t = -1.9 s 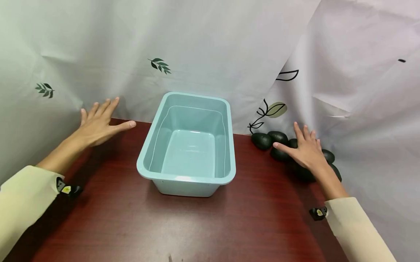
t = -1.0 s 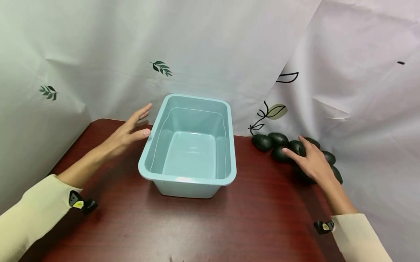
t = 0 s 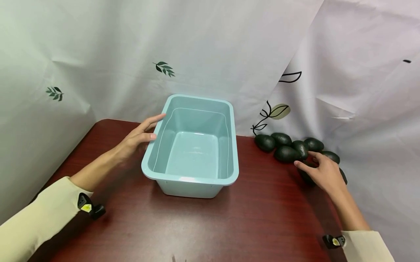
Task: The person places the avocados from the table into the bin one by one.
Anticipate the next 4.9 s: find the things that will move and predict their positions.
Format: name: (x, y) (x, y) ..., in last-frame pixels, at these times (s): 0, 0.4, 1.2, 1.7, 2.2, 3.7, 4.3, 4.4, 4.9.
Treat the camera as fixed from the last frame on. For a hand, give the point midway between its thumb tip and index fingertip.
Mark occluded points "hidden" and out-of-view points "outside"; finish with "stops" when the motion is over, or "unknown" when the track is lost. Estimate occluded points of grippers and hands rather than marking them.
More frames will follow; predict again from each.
dark green avocado: (308, 173) (308, 173) (309, 170) (307, 170) (305, 166) (288, 150) (282, 144) (281, 143) (277, 137)
right hand: (302, 158) (307, 161) (312, 171) (309, 171) (307, 167) (287, 150) (279, 145) (278, 144) (273, 138)

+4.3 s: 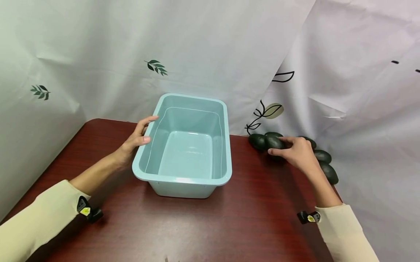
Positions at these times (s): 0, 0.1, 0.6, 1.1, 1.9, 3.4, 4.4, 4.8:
dark green avocado: (276, 143) (274, 142) (270, 136) (266, 132) (257, 125) (233, 112) (212, 115) (208, 120)
right hand: (272, 145) (272, 143) (266, 138) (263, 133) (255, 125) (231, 113) (208, 117) (205, 121)

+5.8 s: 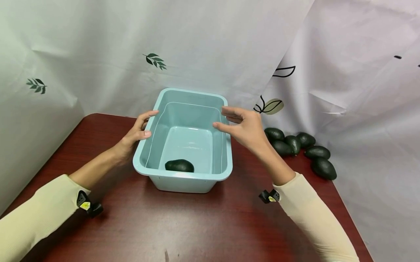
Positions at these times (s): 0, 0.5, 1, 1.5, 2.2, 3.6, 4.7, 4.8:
right hand: (215, 116) (223, 116) (232, 116) (241, 118) (250, 122) (259, 129) (255, 134) (255, 134)

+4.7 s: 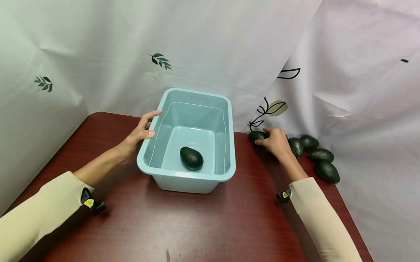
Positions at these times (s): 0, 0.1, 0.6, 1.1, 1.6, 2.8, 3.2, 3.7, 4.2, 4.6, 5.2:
dark green avocado: (259, 138) (259, 138) (258, 137) (258, 137) (259, 133) (257, 126) (257, 122) (255, 121) (255, 117) (253, 114) (249, 109)
right hand: (258, 135) (259, 135) (257, 136) (256, 136) (258, 133) (256, 125) (255, 121) (254, 120) (253, 116) (252, 113) (249, 109)

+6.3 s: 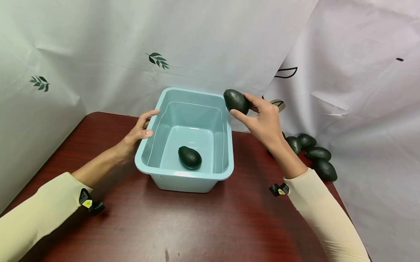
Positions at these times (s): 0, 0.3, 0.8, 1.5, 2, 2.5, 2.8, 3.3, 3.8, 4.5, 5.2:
dark green avocado: (236, 102) (230, 102) (219, 106) (205, 118) (197, 135) (179, 162) stops
right hand: (234, 102) (227, 103) (217, 107) (203, 120) (196, 130) (203, 129) (207, 129) (218, 124) (231, 121) (249, 122) (265, 128)

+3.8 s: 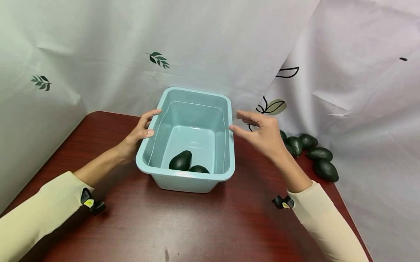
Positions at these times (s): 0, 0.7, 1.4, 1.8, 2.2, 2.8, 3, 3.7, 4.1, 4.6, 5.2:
dark green avocado: (289, 149) (289, 149) (289, 149) (289, 149) (289, 149) (289, 149) (289, 149) (281, 151) (280, 150) stops
right hand: (232, 121) (250, 122) (266, 129) (272, 131) (274, 131) (276, 134) (277, 136) (279, 143) (279, 146) stops

